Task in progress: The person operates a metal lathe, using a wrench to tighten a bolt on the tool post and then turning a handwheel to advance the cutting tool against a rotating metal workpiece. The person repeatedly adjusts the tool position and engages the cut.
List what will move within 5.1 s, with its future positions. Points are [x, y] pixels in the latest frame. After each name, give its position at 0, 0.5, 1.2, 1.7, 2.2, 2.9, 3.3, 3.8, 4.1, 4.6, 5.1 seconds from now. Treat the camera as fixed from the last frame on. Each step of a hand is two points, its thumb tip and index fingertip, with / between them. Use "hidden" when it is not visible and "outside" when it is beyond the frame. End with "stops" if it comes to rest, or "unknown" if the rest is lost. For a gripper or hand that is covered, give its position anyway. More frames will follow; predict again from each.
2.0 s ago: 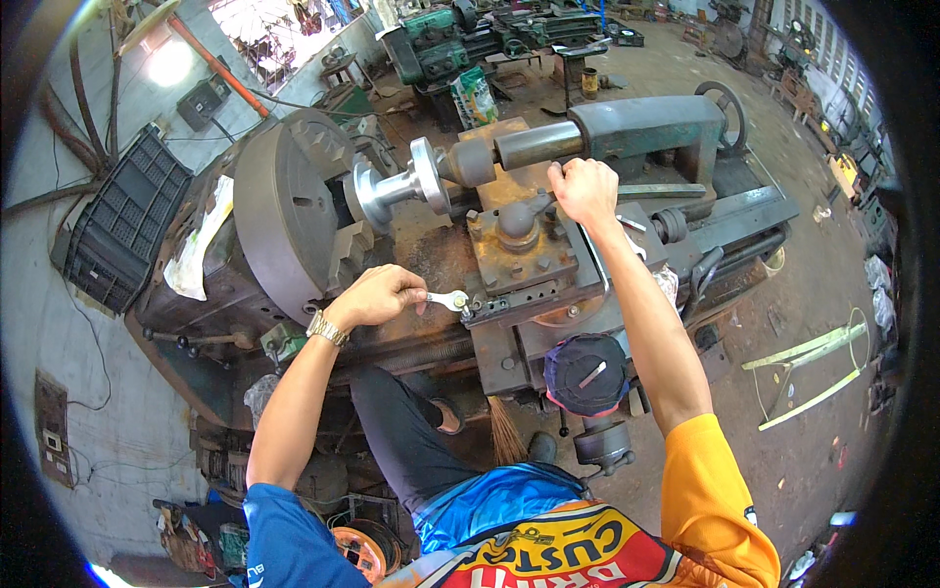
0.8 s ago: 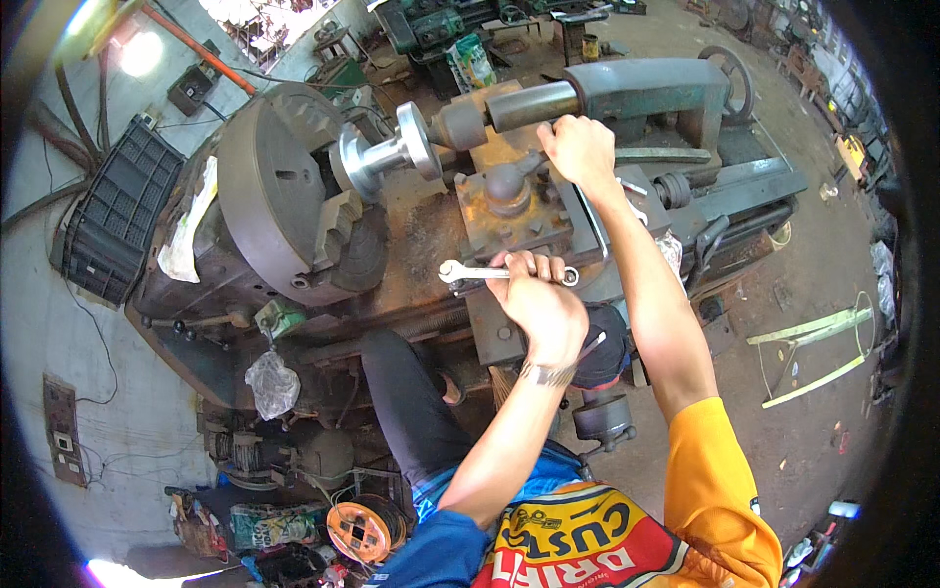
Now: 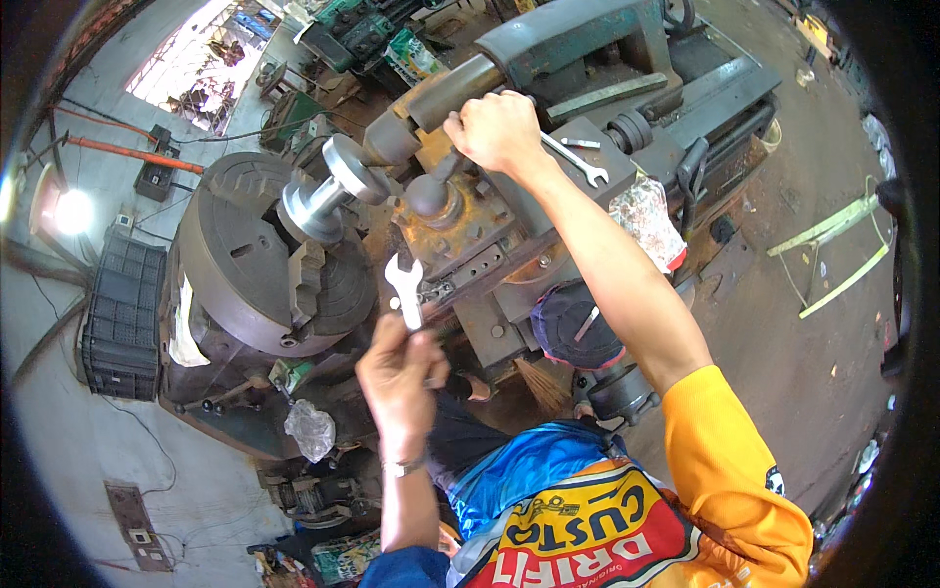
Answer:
silver combination wrench: [414, 326] [354, 333] [351, 306] [352, 300] [355, 303] [351, 312] [365, 349] [362, 355] [401, 360] [455, 303] [409, 359]
silver hex bolt: [401, 304] [401, 304] [401, 304] [401, 304] [401, 304] [403, 305] [396, 305] [384, 313] [395, 309] [405, 303] [403, 304]
left hand: [426, 330]/[428, 306] [357, 331]/[357, 331] [356, 306]/[359, 306] [359, 300]/[361, 301] [363, 304]/[364, 303] [357, 311]/[355, 315] [361, 343]/[373, 361] [355, 352]/[355, 383] [387, 356]/[403, 373] [429, 288]/[456, 286] [410, 359]/[432, 344]
right hand: [452, 119]/[479, 132] [451, 120]/[476, 133] [453, 121]/[477, 131] [453, 119]/[479, 131] [454, 118]/[479, 130] [453, 119]/[476, 130] [442, 124]/[461, 131] [431, 127]/[449, 135] [429, 127]/[449, 137] [447, 123]/[470, 135] [452, 123]/[478, 135]

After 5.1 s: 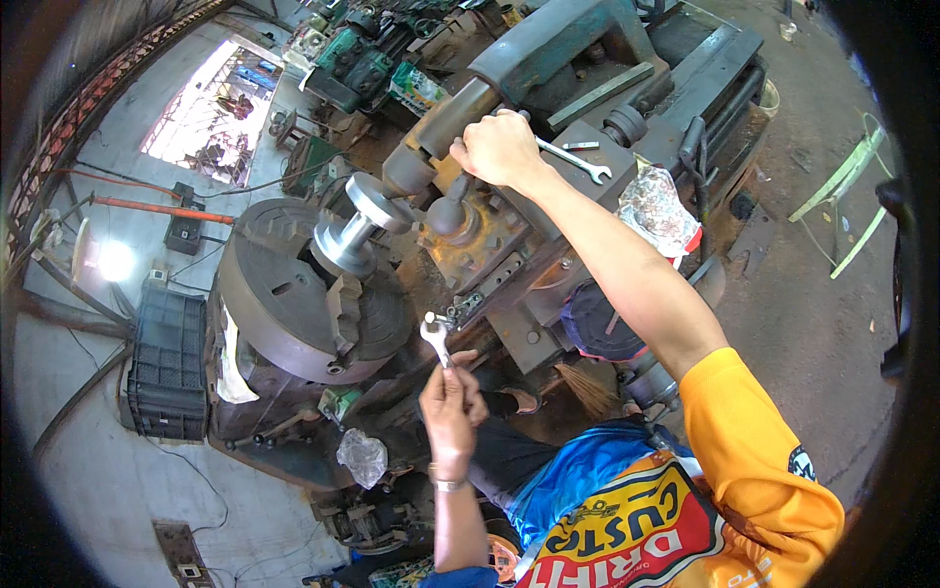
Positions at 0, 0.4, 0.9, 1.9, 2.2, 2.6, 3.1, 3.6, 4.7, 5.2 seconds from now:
silver combination wrench: [448, 369] [387, 354] [386, 329] [391, 325] [389, 324] [409, 367] [472, 352] [489, 347] [389, 334] [391, 318]
left hand: [449, 368]/[469, 353] [394, 350]/[403, 350] [396, 330]/[401, 328] [399, 326]/[403, 327] [392, 325]/[389, 329] [410, 363]/[417, 380] [464, 337]/[475, 341] [479, 333]/[495, 330] [398, 327]/[402, 340] [401, 316]/[402, 326]

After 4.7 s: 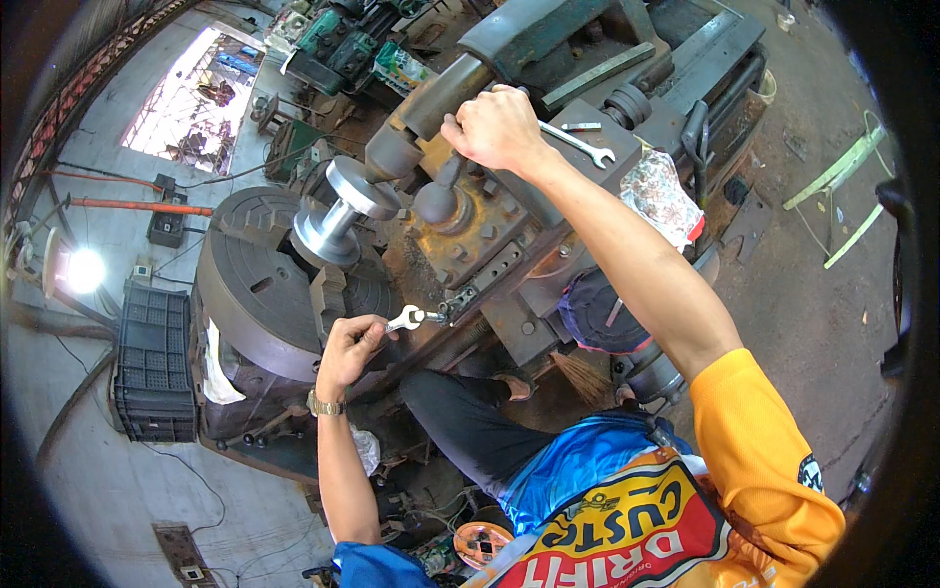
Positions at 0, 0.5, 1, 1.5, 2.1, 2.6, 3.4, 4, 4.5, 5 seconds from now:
silver combination wrench: [376, 331] [377, 313] [380, 314] [376, 327] [441, 371] [480, 309] [375, 348] [370, 318] stops
left hand: [386, 323]/[390, 336] [388, 311]/[390, 321] [392, 312]/[391, 320] [387, 320]/[381, 334] [435, 362]/[447, 362] [467, 288]/[484, 297] [381, 343]/[393, 340] [379, 321]/[385, 316] stops
right hand: [448, 125]/[476, 131] [450, 121]/[478, 129] [449, 121]/[477, 127] [446, 124]/[472, 130] [431, 133]/[448, 135] [444, 128]/[468, 131] stops

